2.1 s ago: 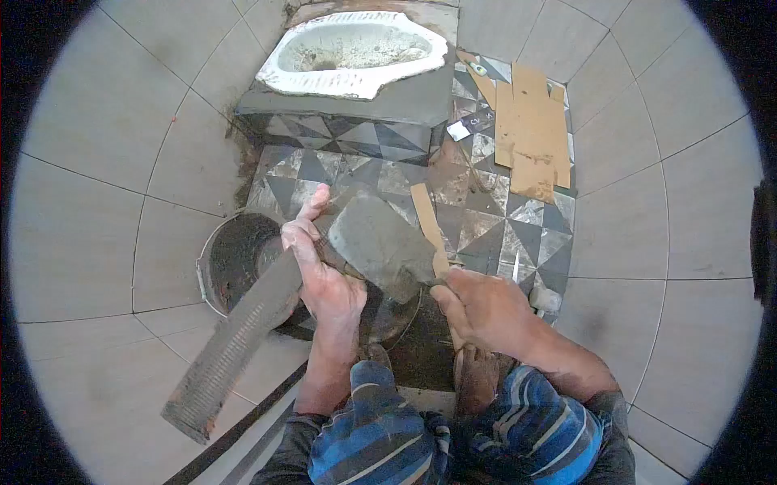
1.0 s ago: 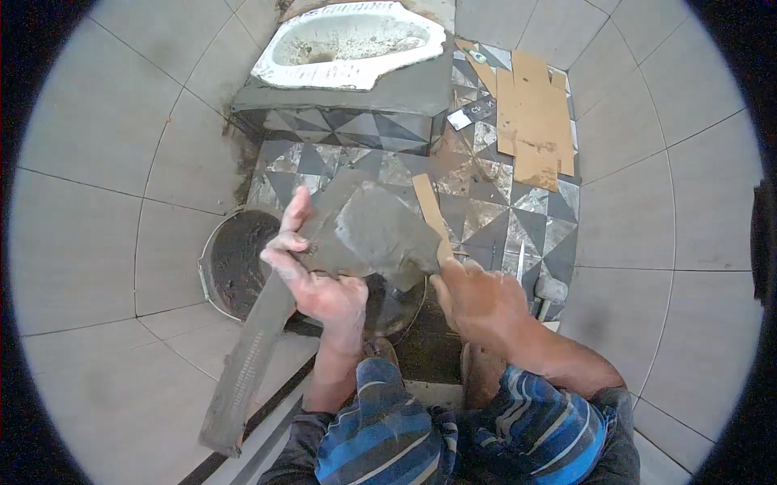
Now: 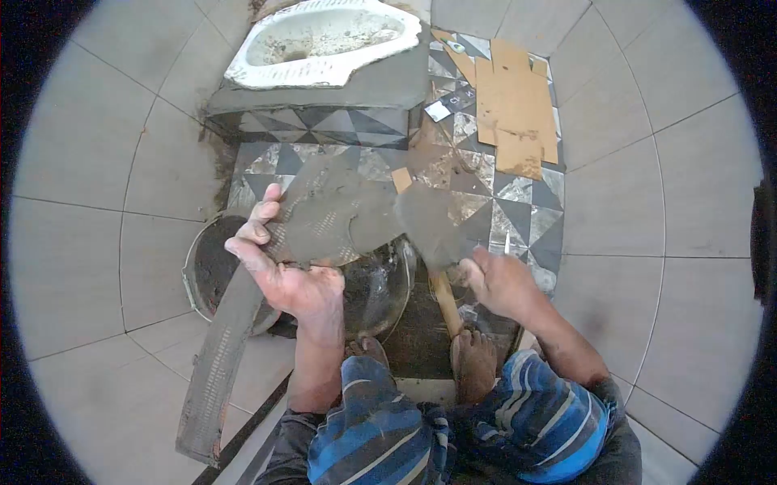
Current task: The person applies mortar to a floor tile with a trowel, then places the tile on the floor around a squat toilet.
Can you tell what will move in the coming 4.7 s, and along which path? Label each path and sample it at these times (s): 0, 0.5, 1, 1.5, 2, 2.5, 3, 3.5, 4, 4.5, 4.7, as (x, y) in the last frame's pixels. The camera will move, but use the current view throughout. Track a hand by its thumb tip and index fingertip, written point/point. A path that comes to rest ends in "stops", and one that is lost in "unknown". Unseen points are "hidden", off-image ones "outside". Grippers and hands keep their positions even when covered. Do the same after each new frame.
cut beige ceramic tile: (303, 230) (318, 226) (345, 222) (344, 223) (346, 228) (338, 224) (325, 228) (330, 232) (305, 221) (298, 213) (284, 197)
trowel with wooden handle: (441, 242) (412, 240) (418, 223) (463, 207) (422, 224) (409, 243) (457, 219) (435, 217) (422, 250) (467, 246) (403, 267)
left hand: (228, 250)/(266, 237) (244, 244)/(285, 234) (270, 222)/(307, 221) (267, 223)/(307, 229) (288, 230)/(324, 233) (276, 233)/(319, 233) (258, 238)/(300, 237) (254, 242)/(297, 239) (217, 237)/(257, 236) (206, 220)/(245, 232) (185, 207)/(222, 220)
right hand: (468, 265)/(479, 268) (443, 273)/(458, 270) (457, 249)/(473, 250) (492, 231)/(497, 235) (454, 249)/(468, 247) (447, 279)/(460, 274) (476, 251)/(485, 252) (462, 245)/(473, 244) (463, 272)/(468, 269) (491, 267)/(497, 270) (438, 300)/(443, 289)

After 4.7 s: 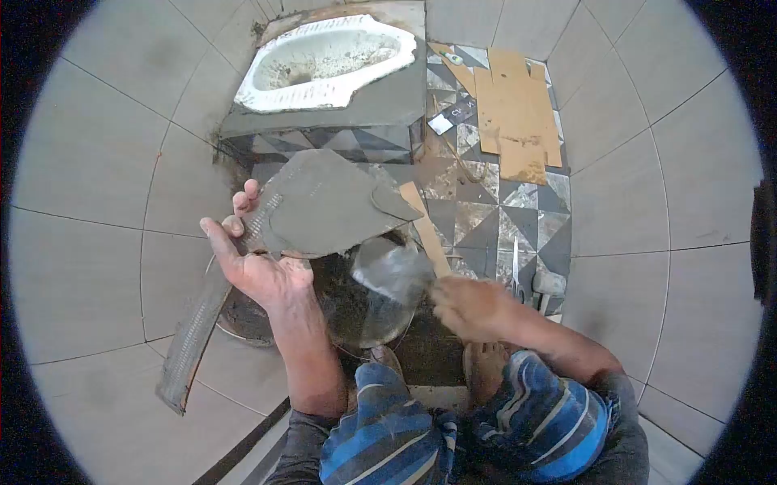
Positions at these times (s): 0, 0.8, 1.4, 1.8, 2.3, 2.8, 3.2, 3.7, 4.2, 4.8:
cut beige ceramic tile: (291, 215) (368, 190) (383, 131) (376, 116) (372, 104) (368, 104) (358, 110) stops
trowel with wooden handle: (410, 276) (383, 296) stops
left hand: (203, 225)/(236, 235) (286, 162)/(329, 180) (350, 132)/(360, 140) (349, 121)/(355, 130) (355, 108)/(360, 125) (354, 110)/(355, 128) (308, 129)/(270, 126) (307, 125)/(269, 116) (321, 128)/(290, 113) (323, 131)/(292, 110)
right hand: (441, 306)/(446, 295) (464, 206)/(462, 196) (440, 108)/(450, 118) (423, 102)/(427, 100) (425, 93)/(425, 94) (419, 88)/(421, 86) (402, 97)/(415, 76) (369, 100)/(400, 74) (370, 95)/(400, 69) (372, 92)/(401, 72)

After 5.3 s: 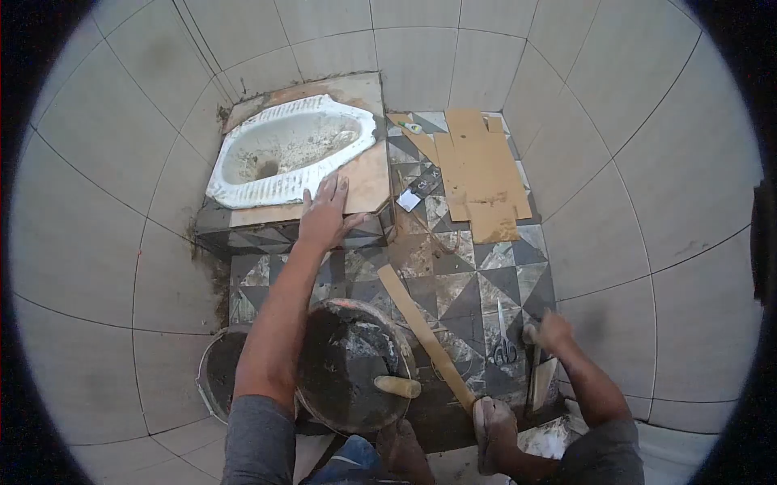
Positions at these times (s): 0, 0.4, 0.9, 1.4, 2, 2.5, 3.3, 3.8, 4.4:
rubber mallet: (534, 354) (538, 345) (533, 327) (491, 206) (373, 151) (375, 159) (375, 158) (379, 168) (389, 168)
right hand: (525, 331)/(546, 315) (530, 356)/(556, 339) (530, 337)/(534, 339) (473, 258)/(477, 250) (399, 192)/(405, 167) (404, 201)/(407, 178) (411, 203)/(413, 179) (416, 211)/(414, 185) (423, 216)/(422, 188)

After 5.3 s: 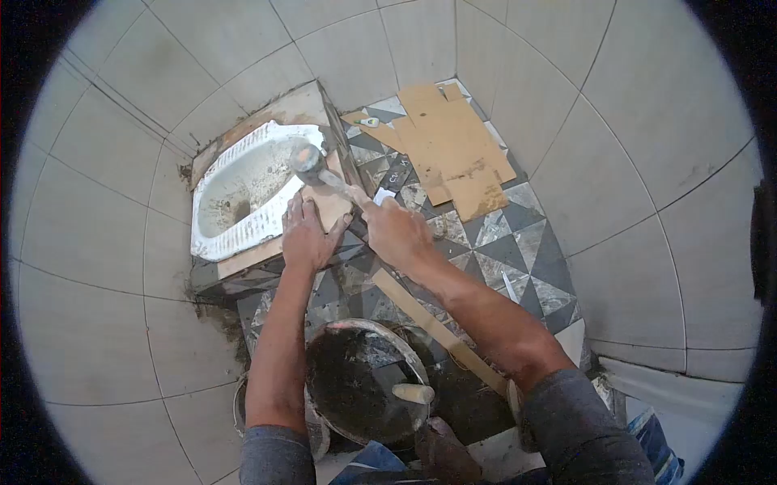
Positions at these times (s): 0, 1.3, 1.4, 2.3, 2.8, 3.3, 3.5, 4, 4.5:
rubber mallet: (325, 176) (321, 190) (321, 187) (331, 184) (333, 185) (329, 189) (331, 190) (334, 161) (328, 183)
right hand: (375, 220)/(367, 209) (365, 223)/(350, 194) (370, 224)/(353, 194) (375, 230)/(360, 197) (377, 228)/(364, 198) (376, 225)/(363, 195) (375, 226)/(364, 197) (377, 219)/(371, 182) (369, 217)/(358, 186)

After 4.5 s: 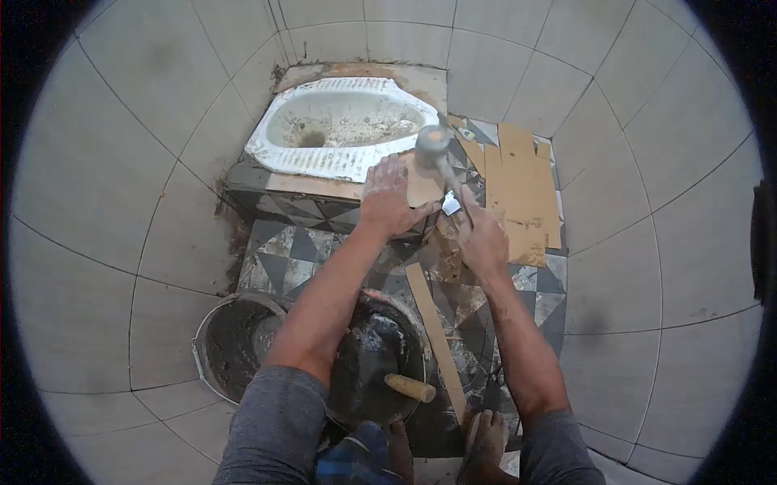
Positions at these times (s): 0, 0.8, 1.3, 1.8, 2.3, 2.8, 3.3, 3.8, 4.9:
rubber mallet: (443, 166) (452, 158) (446, 177) (454, 181) (449, 181) (544, 191) (473, 114) (469, 127) (518, 115)
left hand: (437, 205)/(400, 161) (430, 203)/(402, 161) (413, 192)/(404, 163) (413, 189)/(401, 161) (411, 189)/(403, 164) (401, 192)/(402, 167) stops
right hand: (462, 215)/(466, 185) (470, 217)/(474, 189) (474, 233)/(470, 201) (481, 239)/(479, 212) (478, 239)/(478, 211) (504, 200)/(507, 188) (443, 126)/(453, 129) (428, 133)/(438, 137) (507, 143)/(514, 139)

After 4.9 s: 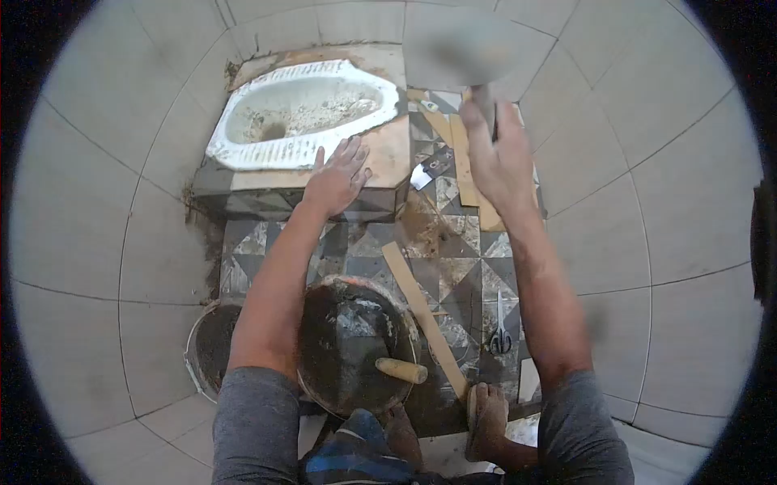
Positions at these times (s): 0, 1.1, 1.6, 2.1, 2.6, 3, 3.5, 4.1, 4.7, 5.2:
rubber mallet: (476, 79) (420, 172) (390, 166) (371, 160) (469, 151) (441, 83) (473, 105) (647, 360) hidden hidden
left hand: (368, 173)/(364, 148) (371, 173)/(364, 151) (264, 201)/(239, 189) (272, 199)/(251, 182) (325, 187)/(305, 174) (371, 178)/(351, 154) (373, 176)/(350, 150) (405, 389)/(358, 346) outside/(325, 484) unknown
right hand: (466, 109)/(475, 105) (434, 197)/(430, 185) (406, 192)/(406, 174) (388, 178)/(387, 160) (433, 152)/(436, 149) (402, 90)/(410, 92) (440, 111)/(444, 109) (645, 391)/(648, 383) unknown

